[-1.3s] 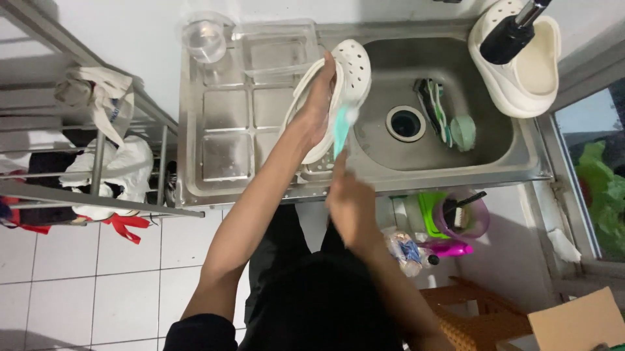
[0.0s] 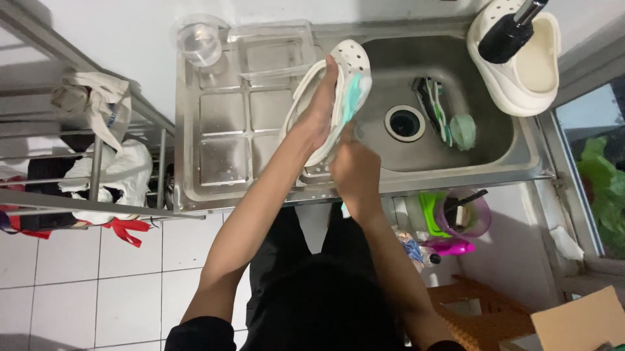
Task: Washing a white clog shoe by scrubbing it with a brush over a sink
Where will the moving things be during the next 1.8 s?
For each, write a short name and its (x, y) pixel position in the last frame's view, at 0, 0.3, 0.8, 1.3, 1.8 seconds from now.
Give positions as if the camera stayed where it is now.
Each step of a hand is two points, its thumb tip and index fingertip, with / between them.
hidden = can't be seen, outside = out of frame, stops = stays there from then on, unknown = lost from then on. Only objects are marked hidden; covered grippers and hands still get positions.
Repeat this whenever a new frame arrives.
teal scrub brush: (349, 132) (341, 155) (348, 137) (351, 138) (338, 169)
left hand: (326, 55)/(355, 65) (329, 54)/(347, 68) (326, 53)/(368, 68) (333, 39)/(350, 60) (327, 53)/(354, 64)
right hand: (339, 148)/(347, 120) (347, 177)/(343, 145) (345, 161)/(349, 124) (343, 156)/(347, 127) (337, 179)/(336, 154)

